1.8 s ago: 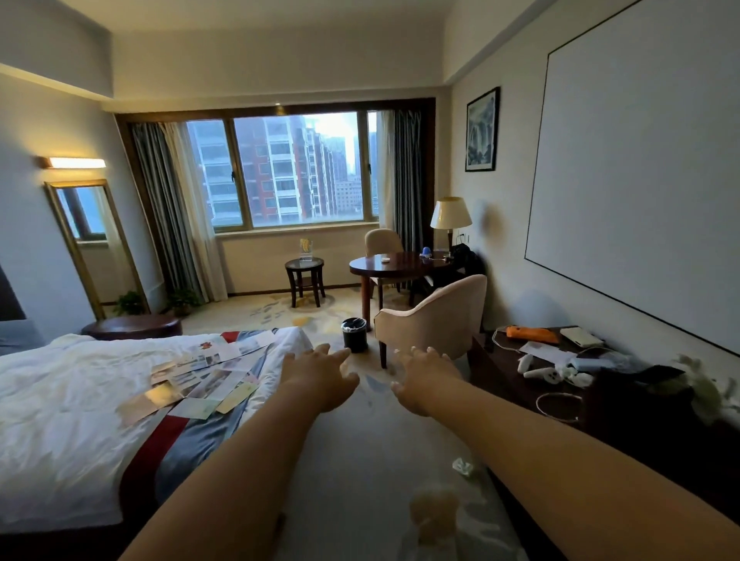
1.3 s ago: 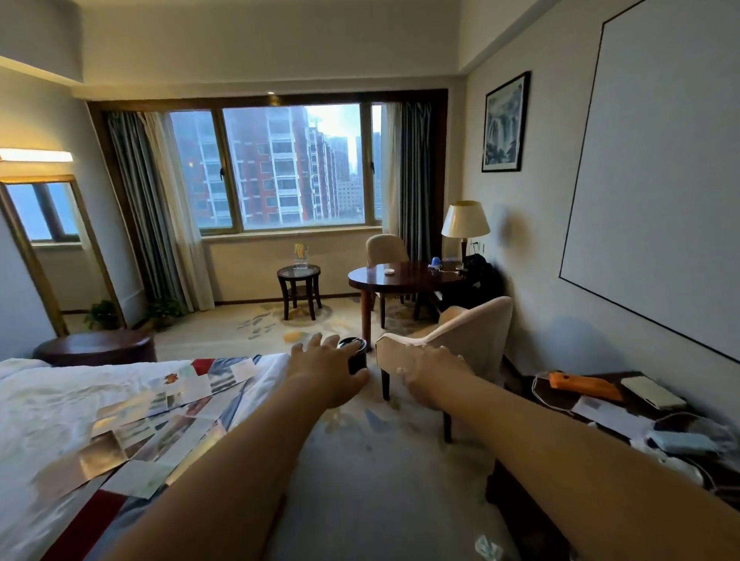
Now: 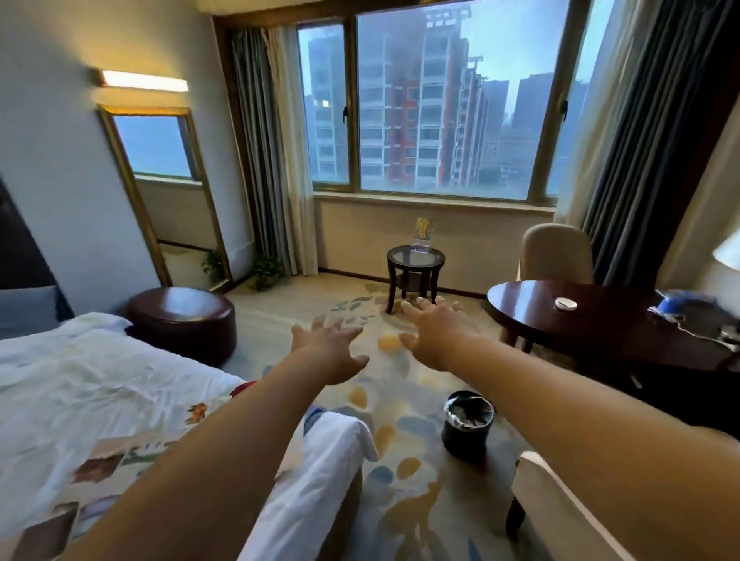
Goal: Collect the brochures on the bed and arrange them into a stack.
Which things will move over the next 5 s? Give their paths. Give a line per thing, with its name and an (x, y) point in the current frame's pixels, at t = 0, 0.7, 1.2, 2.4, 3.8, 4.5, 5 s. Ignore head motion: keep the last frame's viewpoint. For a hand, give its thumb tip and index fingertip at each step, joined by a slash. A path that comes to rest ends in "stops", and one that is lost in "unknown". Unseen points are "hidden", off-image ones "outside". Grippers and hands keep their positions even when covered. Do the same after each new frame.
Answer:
peach brochure with red monument cover: (145, 453) (145, 453) (145, 453) (145, 453) (178, 495) (165, 526) (157, 549)
left hand: (371, 354)/(362, 320) (141, 339)/(113, 329) (45, 422)/(1, 425) (160, 501)/(147, 498) (181, 529)/(154, 529) outside outside
right hand: (401, 332)/(404, 298) (181, 301)/(168, 285) (75, 391)/(52, 379) (186, 476)/(178, 463) (189, 533)/(170, 508) outside/(145, 538) outside/(143, 553)

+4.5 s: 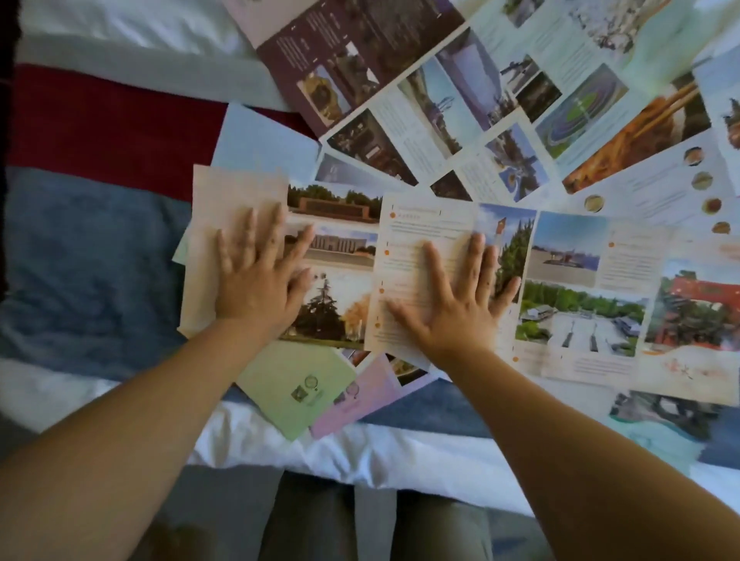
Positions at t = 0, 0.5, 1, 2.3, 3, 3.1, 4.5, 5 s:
peach brochure with red monument cover: (462, 283) (452, 266) (480, 261) (492, 265) (456, 252) (430, 252) (397, 257) (403, 260)
left hand: (306, 266)/(304, 220) (286, 276)/(251, 233) (340, 291)/(305, 242) (458, 298)/(446, 248) (393, 302)/(375, 255) (357, 302)/(336, 257) (283, 308)/(239, 258) (340, 312)/(291, 252)
right hand: (393, 300)/(437, 241) (390, 306)/(415, 249) (373, 298)/(391, 245) (506, 298)/(537, 255) (432, 299)/(458, 255) (394, 300)/(419, 255) (383, 287)/(400, 239) (387, 294)/(403, 242)

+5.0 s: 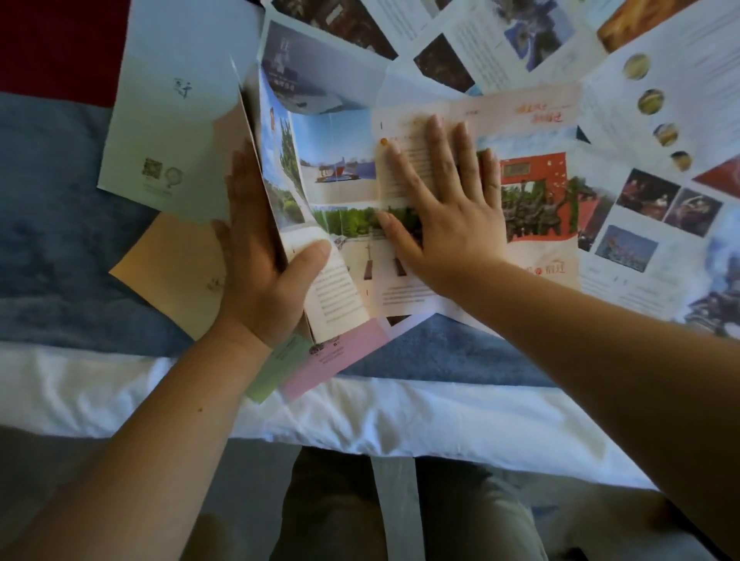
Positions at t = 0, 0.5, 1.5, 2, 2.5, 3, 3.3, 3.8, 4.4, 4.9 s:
peach brochure with red monument cover: (405, 208) (441, 200) (459, 207) (367, 220) (254, 242) (263, 241) (342, 229) (479, 204) (329, 138) (259, 152)
left hand: (325, 229)/(256, 159) (381, 226)/(326, 132) (464, 226)/(423, 165) (382, 241)/(338, 178) (284, 258)/(203, 201) (295, 257)/(219, 195) (371, 262)/(335, 185) (478, 220)/(471, 150) (301, 200)/(255, 109) (269, 190)/(245, 134)
right hand: (386, 210)/(403, 140) (515, 202)/(558, 141) (514, 199)/(551, 138) (421, 211)/(457, 150) (326, 242)/(340, 175) (327, 241)/(342, 174) (361, 243)/(371, 176) (480, 219)/(504, 154) (364, 204)/(369, 128) (306, 211)/(308, 141)

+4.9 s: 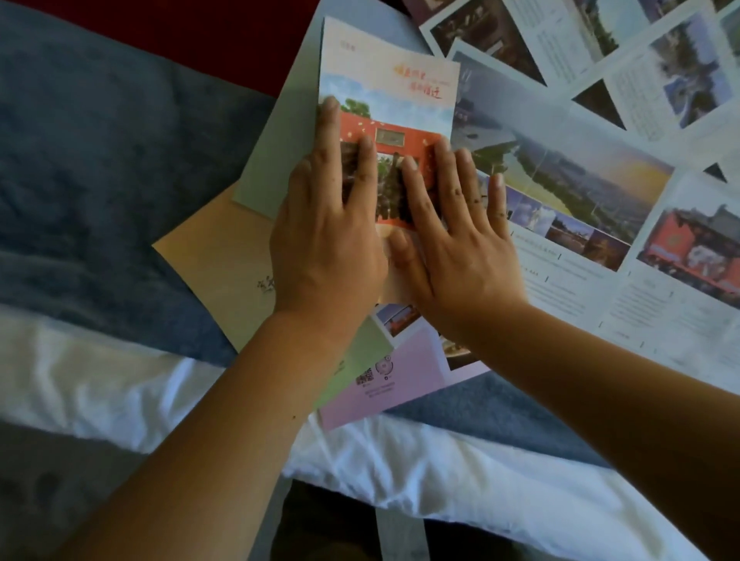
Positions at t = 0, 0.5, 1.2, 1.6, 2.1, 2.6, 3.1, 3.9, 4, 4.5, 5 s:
peach brochure with red monument cover: (382, 156) (320, 158) (135, 161) (66, 164) (73, 165) (96, 163) (93, 181) stops
light blue brochure with horse statue cover: (601, 231) (601, 231) (601, 231) (601, 231) (601, 231) (601, 231) (601, 231) (578, 281) (579, 283) (529, 280) (514, 265)
left hand: (374, 198)/(356, 134) (307, 192)/(305, 141) (105, 209)/(91, 141) (28, 195)/(20, 150) (114, 258)/(70, 205) (147, 254)/(91, 202) (153, 257)/(127, 196) (518, 242)/(522, 183) (522, 234)/(527, 172) (441, 245)/(441, 181) (316, 222)/(276, 152)
right hand: (398, 228)/(416, 156) (330, 210)/(344, 144) (125, 224)/(138, 159) (64, 222)/(78, 166) (91, 202)/(43, 125) (130, 192)/(77, 132) (182, 202)/(118, 126) (581, 274)/(644, 207) (580, 279)/(639, 212) (514, 279)/(559, 209) (482, 269)/(524, 195)

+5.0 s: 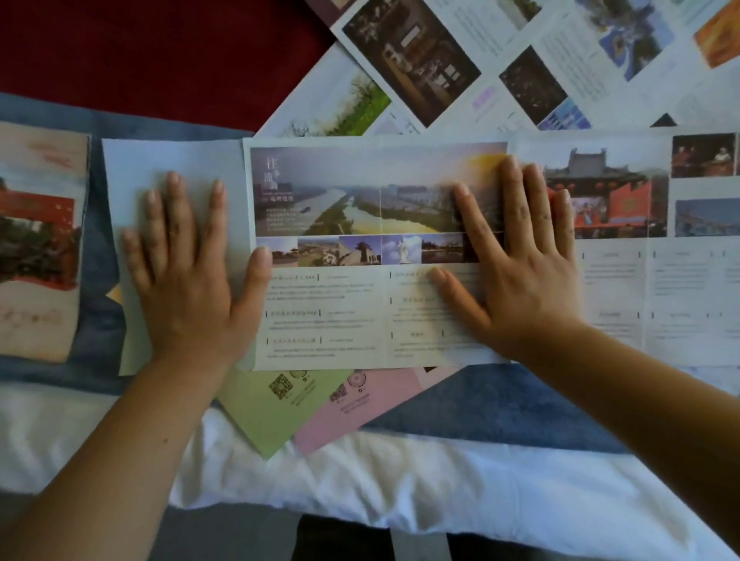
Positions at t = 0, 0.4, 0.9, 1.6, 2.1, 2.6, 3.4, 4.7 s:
light blue brochure with horse statue cover: (486, 252) (453, 248) (440, 251) (481, 246) (526, 245) (593, 240) (677, 250) (374, 260)
left hand: (258, 245)/(208, 181) (242, 242)/(198, 182) (275, 255)/(203, 181) (276, 265)/(229, 185) (325, 263)/(272, 169) (405, 247)/(367, 154) (525, 243)/(513, 165) (252, 264)/(212, 200)
right hand: (442, 265)/(472, 181) (402, 262)/(412, 188) (342, 297)/(357, 209) (488, 260)/(514, 183) (505, 261)/(535, 187) (622, 233)/(647, 161) (610, 250)/(652, 185) (371, 260)/(406, 182)

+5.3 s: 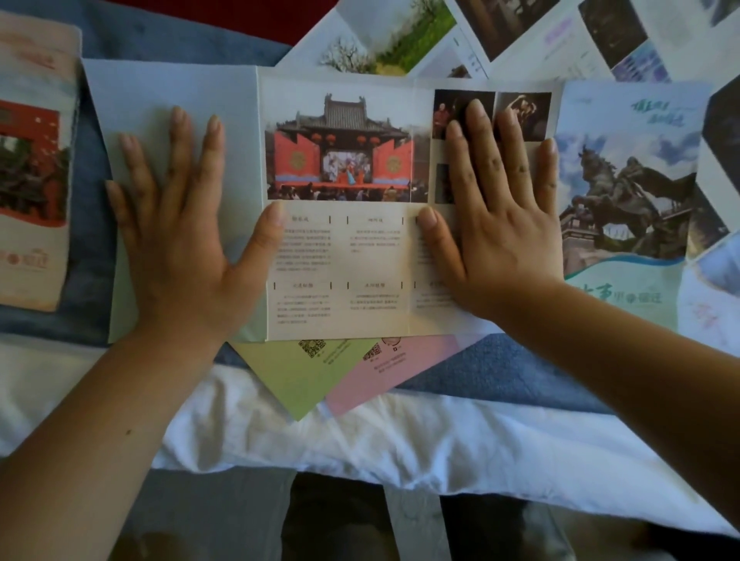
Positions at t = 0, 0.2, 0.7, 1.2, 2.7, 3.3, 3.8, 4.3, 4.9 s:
light blue brochure with horse statue cover: (410, 208) (415, 207) (440, 205) (499, 206) (552, 200) (436, 193) (429, 196) (429, 199) (433, 193)
left hand: (274, 203)/(205, 118) (271, 201)/(202, 116) (325, 204)/(265, 115) (419, 214)/(381, 113) (541, 200)/(539, 127) (414, 200)/(403, 125) (407, 223)/(358, 156) (436, 228)/(369, 145) (467, 197)/(395, 100)
right hand: (429, 204)/(466, 121) (431, 203)/(468, 120) (435, 202)/(463, 122) (547, 205)/(579, 137) (603, 207)/(624, 145) (483, 194)/(506, 124) (477, 200)/(502, 133) (472, 199)/(499, 130) (433, 195)/(470, 115)

